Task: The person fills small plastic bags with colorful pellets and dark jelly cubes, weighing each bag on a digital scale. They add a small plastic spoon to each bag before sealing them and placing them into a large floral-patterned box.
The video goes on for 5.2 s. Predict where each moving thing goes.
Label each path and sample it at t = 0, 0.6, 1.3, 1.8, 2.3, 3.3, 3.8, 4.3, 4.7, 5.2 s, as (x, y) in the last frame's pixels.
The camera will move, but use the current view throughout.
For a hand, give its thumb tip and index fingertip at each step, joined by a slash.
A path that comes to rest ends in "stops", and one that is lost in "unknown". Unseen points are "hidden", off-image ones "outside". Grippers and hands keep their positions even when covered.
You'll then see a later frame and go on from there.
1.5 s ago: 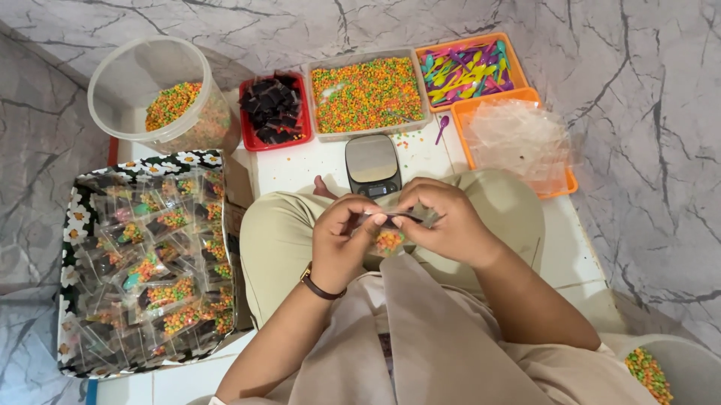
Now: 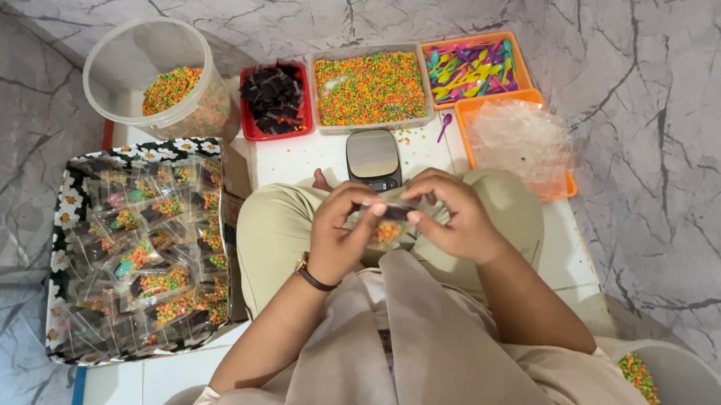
clear bag of pellets with dark jelly: (390, 225) (401, 206) (175, 195) (168, 256) (166, 251) stops
small clear plastic bag: hidden hidden hidden hidden hidden hidden (527, 148) (463, 135) (397, 172) (421, 227)
left hand: (381, 205)/(382, 203) (383, 200)/(377, 180) (152, 199)/(150, 193) (161, 270)/(144, 267) (188, 218)/(184, 214) (282, 169)/(285, 172) (285, 170)/(287, 174) (388, 177)/(356, 142) (410, 193)/(385, 139) (433, 243)/(439, 192)
right hand: (407, 209)/(407, 200) (412, 220)/(414, 209) (460, 142)/(465, 139) unknown

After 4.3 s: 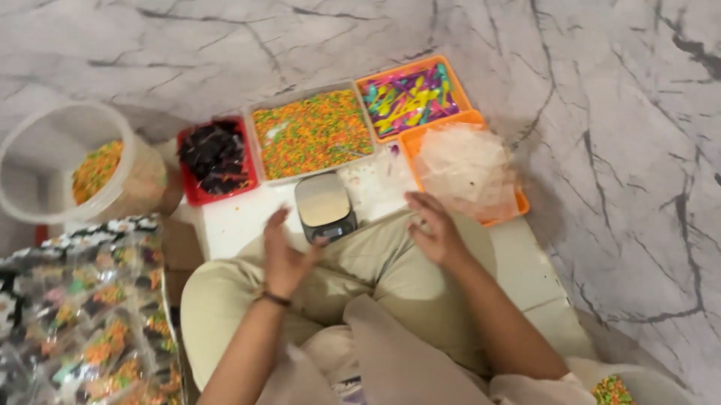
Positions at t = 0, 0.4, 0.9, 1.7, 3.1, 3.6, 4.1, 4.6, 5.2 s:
small clear plastic bag: (392, 182) (313, 250) (343, 307) (341, 286) (305, 173) (301, 170) (297, 165) (280, 155) (253, 147)
small pink plastic spoon: hidden hidden hidden hidden hidden (385, 108) (295, 173) (205, 181) (201, 194)
left hand: (321, 238)/(281, 209) (336, 263)/(293, 219) (345, 337)/(343, 282) (331, 328)/(323, 257) (320, 182)/(290, 156) (317, 177)/(288, 153) (312, 176)/(283, 152) (309, 167)/(275, 145) (273, 152)/(232, 137)
right hand: (411, 225)/(406, 199) (348, 295)/(332, 265) (358, 288)/(357, 285) (367, 290)/(368, 265) (399, 133)/(400, 130) (393, 122)/(391, 108) (308, 160)/(301, 143) (306, 199)/(298, 191) (238, 228)/(233, 217)

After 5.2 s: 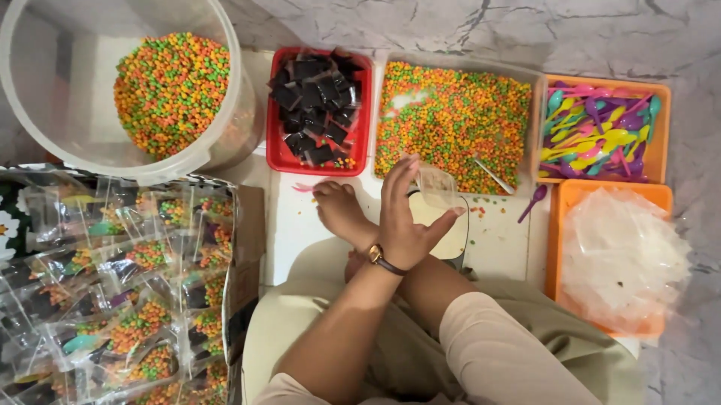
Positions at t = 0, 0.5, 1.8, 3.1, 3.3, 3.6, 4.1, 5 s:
small clear plastic bag: (435, 189) (419, 177) (422, 176) (397, 170) stops
small pink plastic spoon: (306, 188) (498, 188) (452, 187) (431, 181) (433, 182) (437, 181) (442, 189) (434, 190)
metal spoon: (490, 174) (490, 174) (476, 162) (479, 181) (480, 184) (485, 178) (495, 168) (496, 149)
left hand: (459, 205)/(413, 163) (441, 195)/(405, 160) (435, 196)/(420, 154) (413, 180)/(374, 147) (417, 183)/(377, 149) stops
right hand: (314, 209)/(309, 190) (489, 187)/(473, 189) (472, 169)/(475, 157) (453, 199)/(441, 188) (508, 199)/(497, 191) (410, 192)/(401, 177) (499, 205)/(498, 186) (500, 175)/(500, 156)

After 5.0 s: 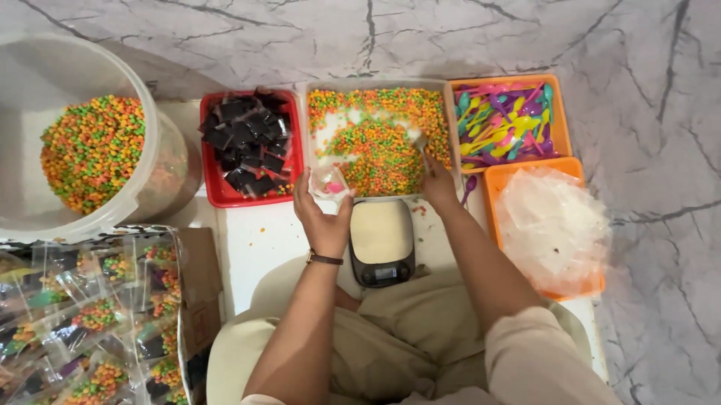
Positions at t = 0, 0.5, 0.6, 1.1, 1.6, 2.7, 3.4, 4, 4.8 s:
small clear plastic bag: (329, 183) (333, 188) (332, 188) (374, 175) (394, 170) (389, 169) (404, 167) (394, 164) (398, 167)
small pink plastic spoon: (333, 188) (338, 190) (339, 189) (381, 179) (401, 175) (394, 167) (408, 164) (399, 163) (401, 167)
metal spoon: (424, 151) (454, 159) (451, 162) (445, 180) (455, 169) (439, 182) (455, 157) (444, 161) (449, 168)
left hand: (352, 194)/(306, 170) (350, 201)/(314, 171) (352, 202)/(314, 172) (393, 189)/(360, 156) (415, 182)/(381, 152) (412, 179)/(375, 154) (426, 175)/(393, 147) (416, 175)/(378, 150) (418, 180)/(382, 152)
right hand: (429, 172)/(427, 155) (468, 198)/(457, 182) (463, 198)/(454, 181) (466, 178)/(461, 179) (477, 168)/(468, 169) (463, 175)/(456, 181) (479, 163)/(472, 162) (465, 171)/(453, 164) (477, 168)/(467, 168)

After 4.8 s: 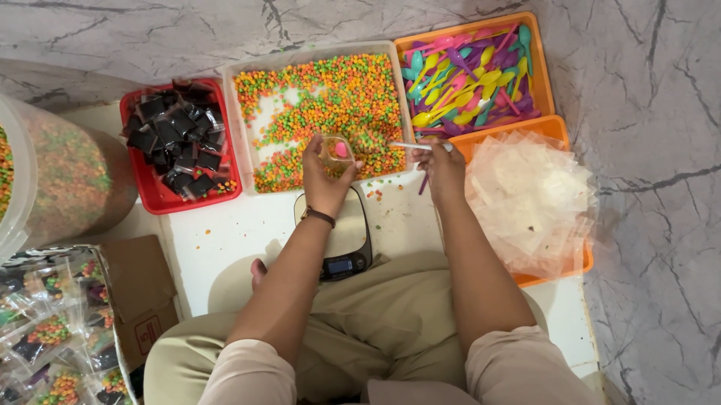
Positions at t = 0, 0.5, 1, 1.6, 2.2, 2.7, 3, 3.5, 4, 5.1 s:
small clear plastic bag: (337, 151) (340, 148) (332, 146) (336, 149) (342, 148) (334, 145) (334, 146) (334, 147) (323, 142) (338, 191)
small pink plastic spoon: (341, 150) (339, 147) (337, 145) (343, 148) (347, 148) (341, 142) (340, 142) (339, 142) (329, 135) hidden
metal spoon: (401, 144) (374, 136) (409, 140) (394, 156) (377, 136) (381, 134) (376, 158) (375, 134) (385, 136) (368, 146)
left hand: (361, 163)/(318, 135) (363, 152)/(322, 128) (356, 157)/(311, 134) (361, 160)/(318, 135) (365, 157)/(323, 130) (352, 156)/(317, 132) (353, 157)/(316, 131) (354, 156)/(314, 130) (338, 149)/(305, 123) (365, 216)/(323, 178)
right hand: (432, 141)/(422, 141) (406, 150)/(398, 144) (437, 141)/(436, 139) (422, 149)/(415, 150) (409, 145)/(405, 140) (407, 151)/(402, 143) (394, 160)/(389, 157) (403, 145)/(394, 138) (411, 151)/(407, 142) (337, 221)/(340, 214)

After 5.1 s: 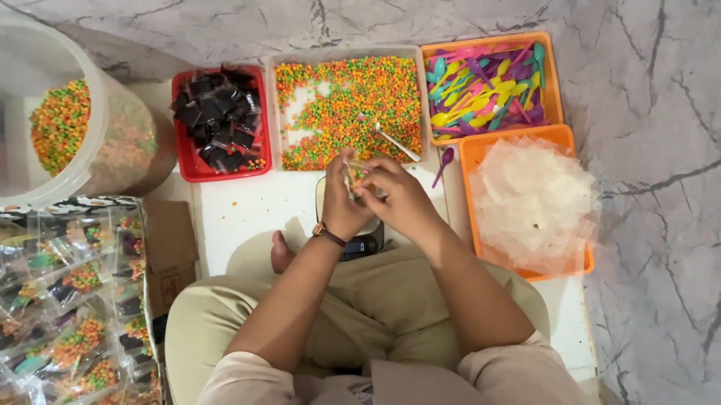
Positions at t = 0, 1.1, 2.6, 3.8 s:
small clear plastic bag: (356, 178) (333, 176) (355, 202) (351, 201)
left hand: (382, 193)/(349, 153) (349, 155)/(329, 155) (284, 216)/(274, 199) (298, 223)/(287, 203)
right hand: (358, 192)/(362, 184) (398, 161)/(404, 139) (389, 187)/(394, 184) (374, 198)/(378, 196)

